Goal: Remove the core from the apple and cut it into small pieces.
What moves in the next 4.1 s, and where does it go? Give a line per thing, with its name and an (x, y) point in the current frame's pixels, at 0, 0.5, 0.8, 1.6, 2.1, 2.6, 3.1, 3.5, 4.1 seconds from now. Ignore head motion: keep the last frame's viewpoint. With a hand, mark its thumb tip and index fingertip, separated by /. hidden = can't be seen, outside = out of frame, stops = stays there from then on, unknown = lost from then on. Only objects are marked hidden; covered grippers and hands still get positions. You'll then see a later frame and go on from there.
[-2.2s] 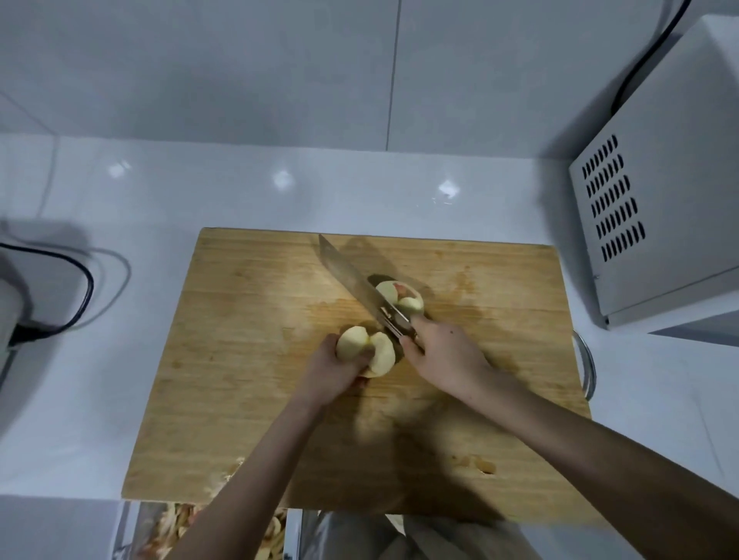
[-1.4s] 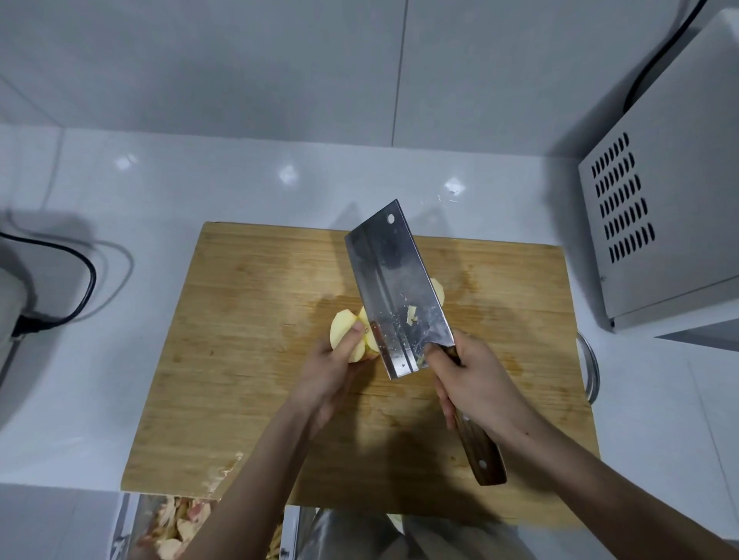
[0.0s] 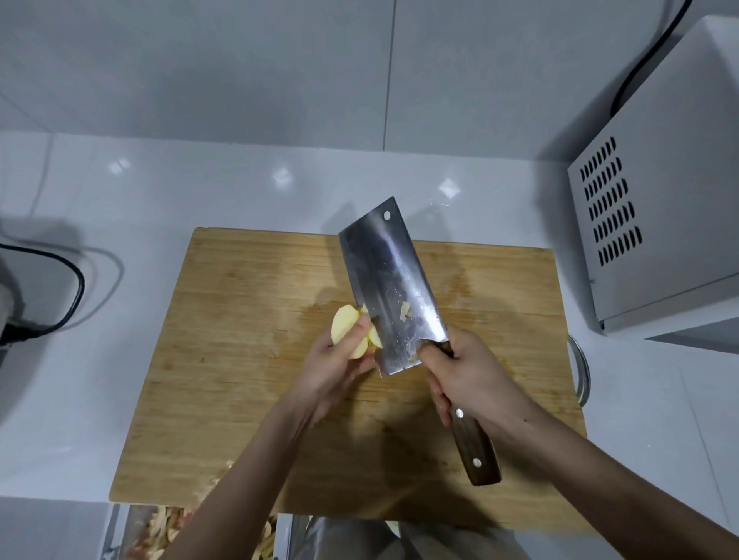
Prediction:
steel cleaver with wooden handle: (403, 309) (408, 316) (434, 295) (350, 342) (340, 334) (341, 323) (390, 291) (409, 309) (400, 307)
peeled apple half: (356, 331) (353, 333) (341, 326) (354, 328) (351, 338) (362, 338) (350, 339) (342, 342) (349, 352)
left hand: (372, 315)/(379, 317) (352, 307)/(392, 303) (329, 306)/(376, 303) (366, 349)/(369, 302) (367, 354)/(379, 319) (371, 346)/(382, 314) (360, 346)/(370, 313) (365, 336)/(359, 314) (365, 321)/(375, 311)
right hand: (420, 344)/(425, 364) (426, 344)/(434, 355) (458, 318)/(467, 331) (427, 387)/(432, 394) (416, 408)/(419, 398) (416, 406)/(417, 395) (426, 362)/(421, 372) (430, 345)/(444, 369) (419, 347)/(431, 369)

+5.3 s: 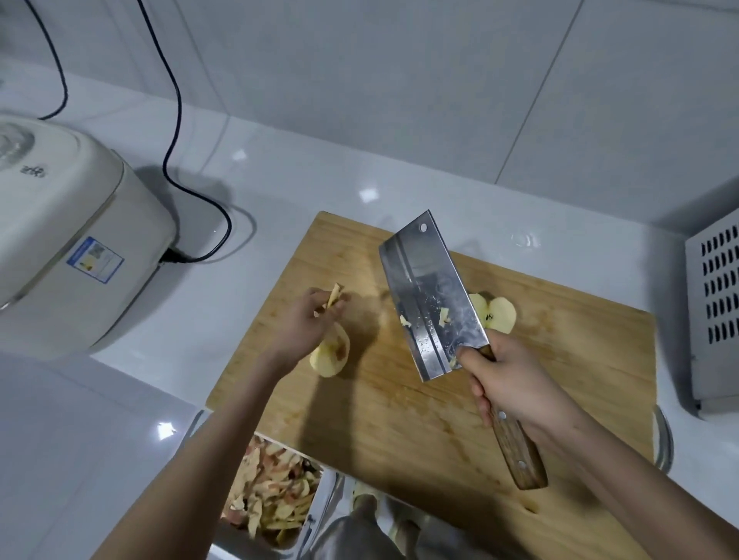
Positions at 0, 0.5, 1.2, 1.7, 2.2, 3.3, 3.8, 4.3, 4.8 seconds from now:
steel cleaver with wooden handle: (441, 318) (413, 321) (560, 326) (560, 330) (560, 315) (566, 312) (566, 314) (591, 310) (618, 271)
peeled apple half: (492, 314) (492, 314) (492, 314) (491, 314) (487, 305) (502, 306) (513, 299) (526, 298) (508, 302)
strip of apple core: (334, 297) (248, 465) hidden hidden hidden hidden hidden hidden hidden
left hand: (344, 300)/(354, 304) (242, 472)/(256, 445) (463, 308)/(444, 293) (504, 314)/(490, 304) (496, 294)/(494, 298) (518, 295)/(510, 296) (522, 259)/(539, 293) (530, 275)/(549, 296) (490, 270)/(512, 287)
right hand: (458, 350)/(463, 363) (430, 349)/(434, 363) (567, 364)/(554, 364) (560, 363)/(552, 359) (561, 348)/(557, 352) (564, 345)/(566, 354) (568, 353)/(576, 368) (600, 341)/(610, 352) (618, 331)/(619, 345)

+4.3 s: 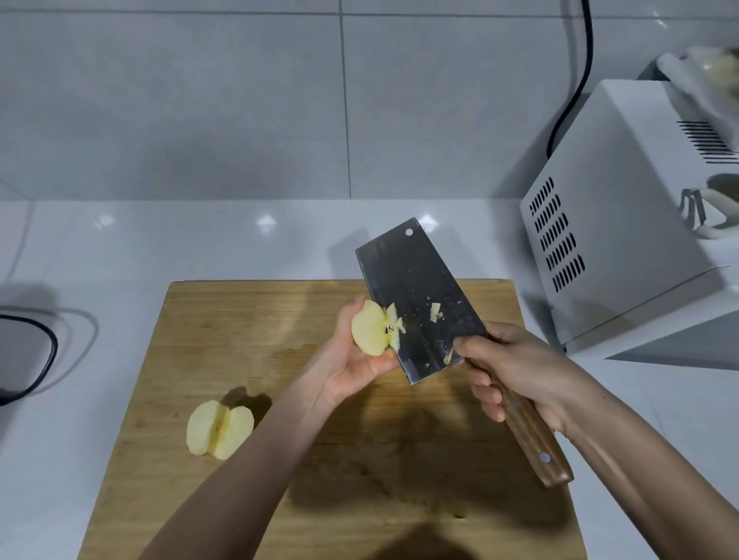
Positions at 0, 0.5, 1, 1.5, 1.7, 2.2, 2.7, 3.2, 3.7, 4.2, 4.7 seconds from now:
steel cleaver with wooden handle: (434, 320) (440, 280) (372, 335) (357, 349) (353, 348) (337, 338) (336, 333) (345, 328) (352, 320) (421, 310) (419, 312)
peeled apple half: (375, 328) (372, 329) (372, 334) (370, 340) (368, 342) (357, 334) (351, 334) (357, 335) (355, 331) (346, 337) (348, 340)
left hand: (376, 301)/(403, 312) (345, 303)/(379, 307) (351, 315)/(374, 305) (375, 365)/(382, 317) (371, 367)/(382, 323) (361, 357)/(372, 316) (364, 348)/(379, 304) (376, 366)/(373, 310) (379, 362)/(376, 309) (351, 347)/(367, 315) (373, 331)/(365, 315)
right hand: (451, 347)/(458, 357) (458, 336)/(460, 352) (421, 410)/(430, 400) (429, 432)/(431, 416) (427, 432)/(428, 417) (414, 425)/(416, 410) (407, 420)/(413, 402) (410, 418)/(414, 408) (405, 410)/(411, 402) (436, 355)/(444, 379) (432, 359)/(439, 385)

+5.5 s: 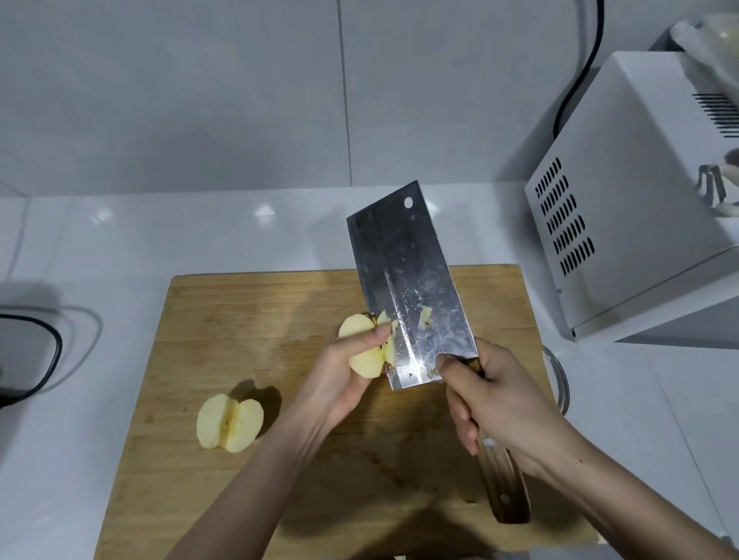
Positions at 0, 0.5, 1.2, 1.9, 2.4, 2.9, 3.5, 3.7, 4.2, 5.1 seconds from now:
steel cleaver with wooden handle: (423, 312) (423, 325) (347, 381) outside outside (213, 532) (423, 392) (453, 360) (441, 344) (406, 333)
peeled apple half: (366, 344) (363, 351) (299, 455) outside outside outside (327, 421) (390, 368) (405, 369) (406, 370)
left hand: (395, 336)/(385, 314) (387, 345)/(384, 326) (315, 404)/(328, 417) outside outside/(154, 558) outside (349, 416)/(338, 383) (419, 383)/(380, 337) (407, 373)/(399, 350) (401, 378)/(406, 364)
right hand: (434, 356)/(450, 386) (435, 363)/(446, 378) (370, 407)/(381, 420) outside outside (246, 554)/outside (443, 427)/(435, 441) (473, 397)/(478, 418) (479, 381)/(488, 387) (446, 374)/(454, 381)

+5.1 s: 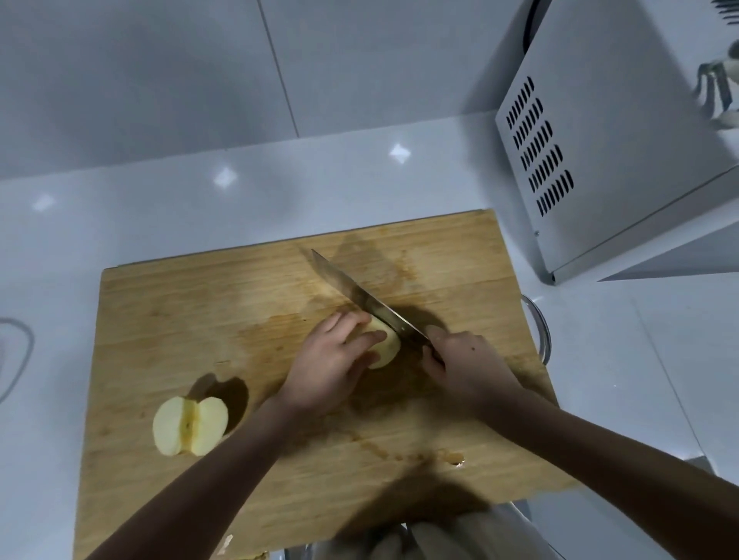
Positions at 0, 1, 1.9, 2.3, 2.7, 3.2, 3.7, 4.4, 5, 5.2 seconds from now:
steel cleaver with wooden handle: (372, 305) (375, 314) (377, 316) (380, 310) (370, 312) (374, 314) (363, 308) (358, 312) (379, 315) (373, 322)
right hand: (420, 344)/(428, 351) (432, 358)/(430, 357) (432, 358)/(428, 357) (423, 350)/(423, 350) (424, 358)/(422, 355) (425, 356)/(421, 351) (411, 352)/(413, 354) (407, 352)/(406, 352) (426, 362)/(423, 357) (425, 363)/(422, 360)

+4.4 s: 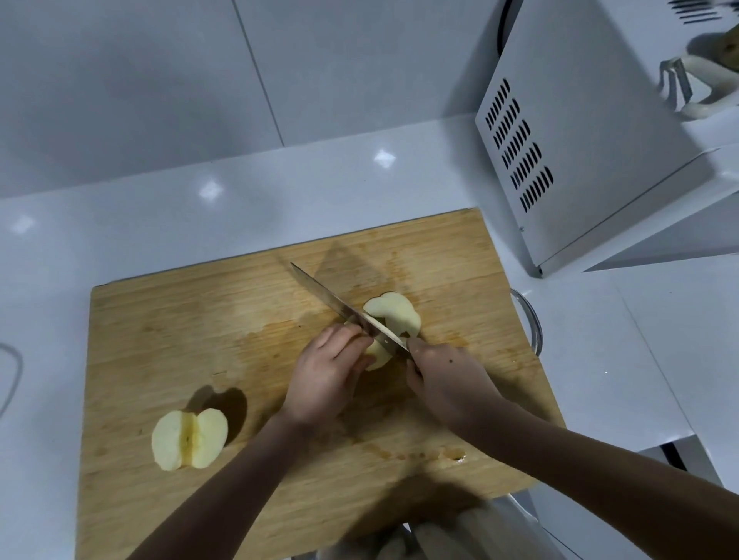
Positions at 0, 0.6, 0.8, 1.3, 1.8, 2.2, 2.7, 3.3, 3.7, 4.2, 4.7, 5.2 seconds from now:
steel cleaver with wooden handle: (352, 314) (373, 316) (367, 323) (358, 315) (385, 306) (396, 308) (413, 333) (430, 346) (430, 314) (369, 325) (365, 321) (362, 317)
left hand: (371, 353)/(368, 338) (366, 355)/(362, 339) (368, 356)/(363, 341) (365, 354)/(362, 341) (374, 355)/(367, 340) (417, 335)/(413, 323) (427, 340)/(422, 299) (403, 304)/(402, 292) (296, 227)/(304, 234) (360, 343)/(355, 339) stops
right hand: (402, 351)/(401, 351) (421, 359)/(419, 354) (420, 360)/(418, 357) (406, 355)/(416, 371) (429, 348)/(447, 345) (443, 371)/(449, 339) (479, 391)/(468, 362) (491, 395)/(483, 377) (487, 360)/(489, 367) (419, 360)/(420, 369) (412, 356)/(414, 368) (408, 354)/(407, 357)

